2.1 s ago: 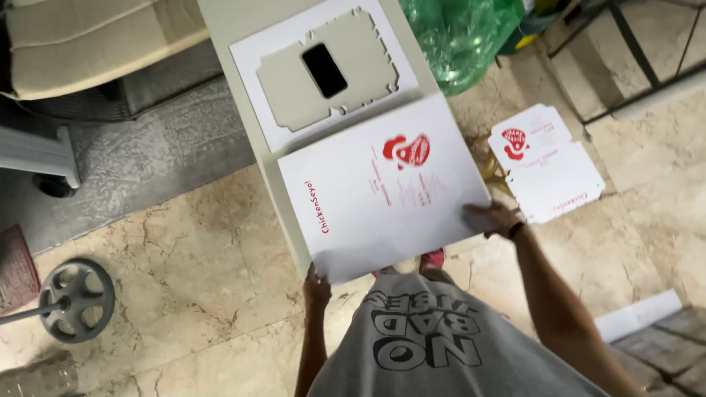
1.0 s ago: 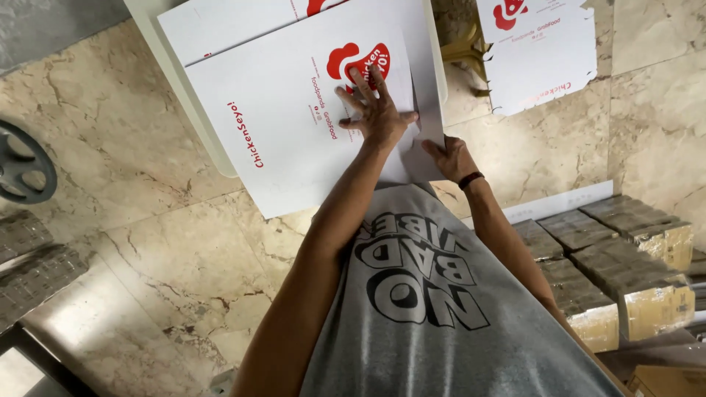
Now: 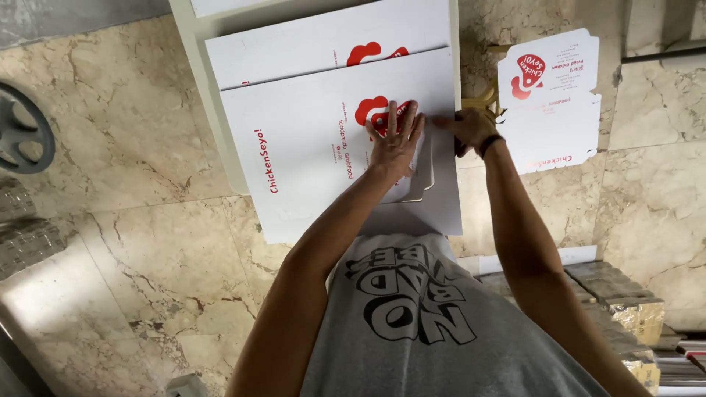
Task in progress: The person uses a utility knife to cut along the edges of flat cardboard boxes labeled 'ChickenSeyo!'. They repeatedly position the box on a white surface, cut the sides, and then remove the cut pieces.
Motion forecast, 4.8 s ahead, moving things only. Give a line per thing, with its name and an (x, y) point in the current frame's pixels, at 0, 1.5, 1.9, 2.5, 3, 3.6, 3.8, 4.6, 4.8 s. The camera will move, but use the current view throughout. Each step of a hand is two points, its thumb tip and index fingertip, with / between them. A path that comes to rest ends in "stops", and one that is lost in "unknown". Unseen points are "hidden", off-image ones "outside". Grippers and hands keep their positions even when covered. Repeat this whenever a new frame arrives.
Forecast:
white ChickenSeyo printed box blanks: (344, 143) (341, 141) (350, 141) (348, 150) (354, 150) (352, 148) (367, 149) (352, 139) (348, 136)
white cardboard sheet border: (344, 143) (341, 141) (350, 141) (351, 155) (358, 153) (354, 149) (367, 149) (355, 144) (352, 140)
left hand: (407, 170)/(423, 118) (390, 153)/(410, 117) (344, 209)/(381, 173) (353, 198)/(390, 164) (356, 202)/(390, 163) (343, 206)/(377, 175) (359, 200)/(388, 168) (346, 192)/(363, 150) (335, 188)/(363, 150)
right hand: (432, 120)/(444, 131) (505, 175)/(512, 170) (401, 220)/(391, 230) (380, 215)/(383, 217) (398, 218)/(400, 211) (354, 215)/(351, 217) (372, 208)/(367, 220) (358, 201)/(362, 222) (356, 198)/(359, 223)

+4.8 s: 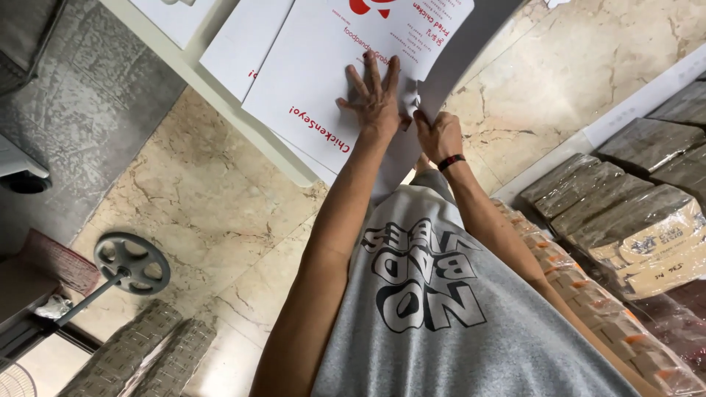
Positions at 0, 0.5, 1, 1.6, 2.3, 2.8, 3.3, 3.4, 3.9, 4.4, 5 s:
white ChickenSeyo printed box blanks: (370, 53) (373, 55) (383, 61) (378, 59) (378, 61) (380, 63) (378, 59) (376, 62) (377, 65) (381, 65) (384, 68)
white cardboard sheet border: (375, 55) (381, 58) (383, 61) (383, 62) (378, 61) (380, 63) (378, 59) (376, 62) (377, 65) (381, 65) (384, 68)
left hand: (389, 119)/(393, 58) (409, 120)/(394, 57) (401, 134)/(384, 77) (404, 131)/(381, 74) (382, 139)/(387, 87) (391, 145)/(388, 89) (384, 140)/(385, 87) (382, 137)/(385, 85) (381, 144)/(378, 92) (379, 161)/(366, 108) (379, 156)/(368, 91)
right hand: (415, 112)/(434, 135) (418, 119)/(434, 135) (420, 121)/(416, 128) (414, 123)/(418, 132) (405, 134)/(404, 136) (405, 136)/(407, 137) (400, 137)/(403, 137) (399, 134)/(404, 135) (401, 142)/(403, 136) (394, 160)/(400, 164) (403, 160)/(402, 157)

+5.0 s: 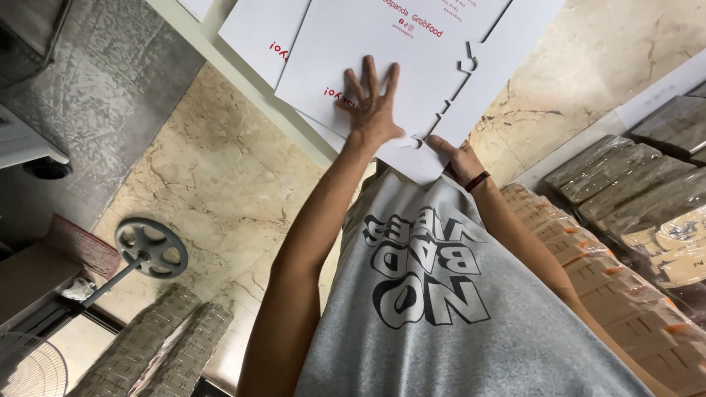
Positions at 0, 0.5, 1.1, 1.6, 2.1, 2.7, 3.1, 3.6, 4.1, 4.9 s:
white ChickenSeyo printed box blanks: (414, 39) (410, 36) (428, 20) (462, 49) (441, 87) (376, 43) (374, 25) (367, 36) (364, 34) (369, 37)
white cardboard sheet border: (414, 39) (419, 39) (428, 20) (464, 32) (441, 81) (375, 39) (369, 22) (365, 31) stops
left hand: (405, 136)/(395, 65) (406, 126)/(397, 60) (348, 63)/(304, 31) (334, 51)/(261, 29) (318, 132)/(300, 89) (318, 133)/(263, 143) (484, 27)/outside (478, 38)/outside (477, 37)/outside (485, 1)/outside
right hand: (431, 139)/(430, 136) (418, 144)/(419, 137) (448, 120)/(455, 117) (576, 9)/outside outside outside/(536, 15) outside outside outside outside

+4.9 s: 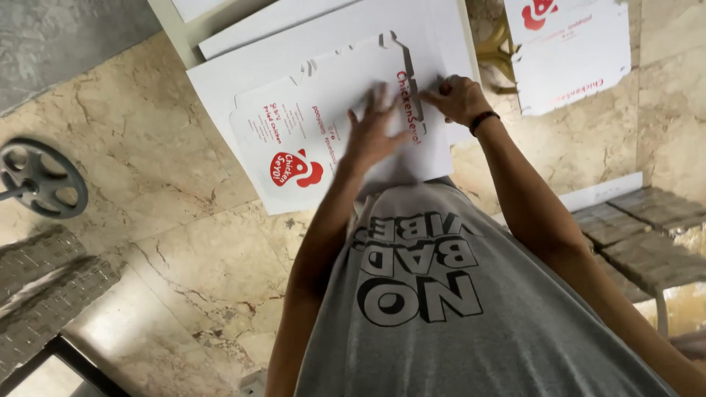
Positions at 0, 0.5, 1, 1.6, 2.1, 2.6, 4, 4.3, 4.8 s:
white ChickenSeyo printed box blanks: (325, 116) (331, 114) (346, 104) (344, 98) (342, 94) (342, 98) (350, 103) (351, 104) (359, 106)
white cardboard sheet border: (322, 110) (332, 110) (344, 102) (343, 93) (340, 90) (340, 93) (346, 99) (346, 101) (356, 103)
left hand: (417, 133)/(401, 93) (256, 199)/(247, 186) (282, 190)/(244, 177) (451, 145)/(433, 88) (448, 140)/(434, 83) (445, 140)/(432, 87) (435, 159)/(427, 95) (438, 158)/(426, 95) (436, 151)/(441, 100)
right hand: (417, 98)/(440, 103) (446, 151)/(449, 148) (448, 131)/(458, 135) (436, 111)/(465, 113) (442, 112)/(466, 121) (441, 113)/(454, 112) (449, 149)/(443, 166) stops

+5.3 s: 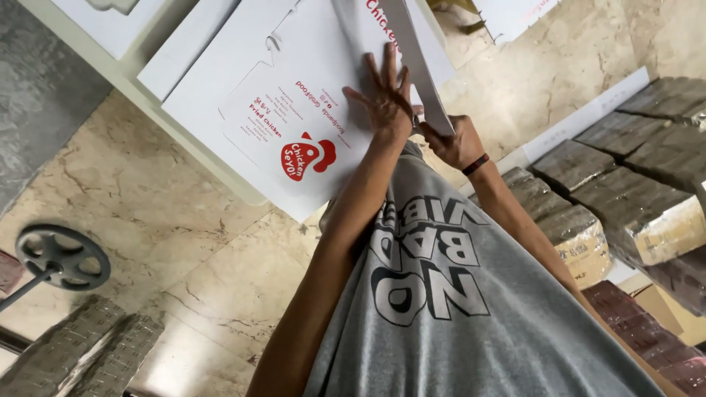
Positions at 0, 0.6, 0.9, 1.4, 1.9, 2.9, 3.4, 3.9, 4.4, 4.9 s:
white ChickenSeyo printed box blanks: (325, 84) (325, 85) (321, 89) (324, 91) (326, 95) (327, 94) (327, 95) (332, 104) (323, 89) (327, 89)
white cardboard sheet border: (320, 82) (319, 83) (315, 87) (320, 89) (324, 95) (324, 94) (325, 95) (328, 107) (315, 87) (320, 84)
left hand: (424, 110)/(410, 57) (390, 135)/(396, 79) (360, 128)/(392, 83) (375, 133)/(384, 83) (369, 145)/(352, 95) (354, 143)/(347, 91) (366, 143)/(346, 86) (356, 137)/(350, 84) (282, 160)/(233, 155) (288, 174)/(260, 176)
right hand: (423, 125)/(432, 135) (417, 113)/(413, 136) (398, 127)/(400, 147) (397, 124)/(393, 147) (369, 145)/(374, 169) (371, 145)/(370, 166) (369, 147)/(361, 160) (365, 152)/(367, 182) (438, 105)/(447, 105) (426, 59)/(449, 32)

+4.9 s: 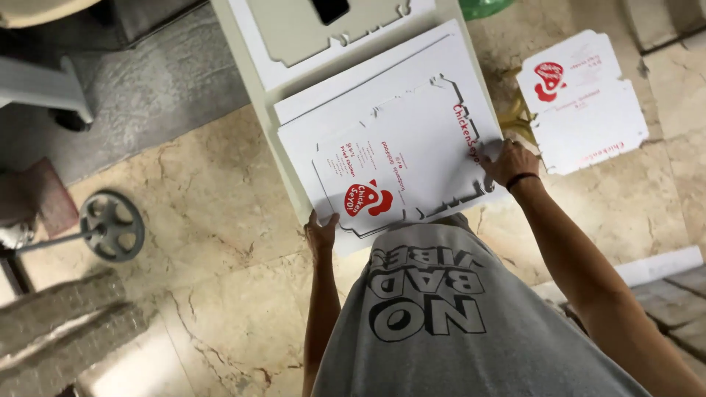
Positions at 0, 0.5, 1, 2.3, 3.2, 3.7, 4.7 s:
white cardboard sheet border: (394, 154) (396, 151) (392, 148) (396, 147) outside outside outside
left hand: (339, 214)/(316, 209) (341, 221)/(317, 224) (341, 226)/(316, 223) (308, 194)/(280, 186) (270, 32)/(225, 25) (285, 79)/(286, 67) (258, 36)/(226, 15)
right hand: (481, 162)/(503, 150) (481, 159)/(503, 147) (485, 133)/(495, 123) (483, 82)/(497, 66) outside (404, 27)/(402, 19) outside

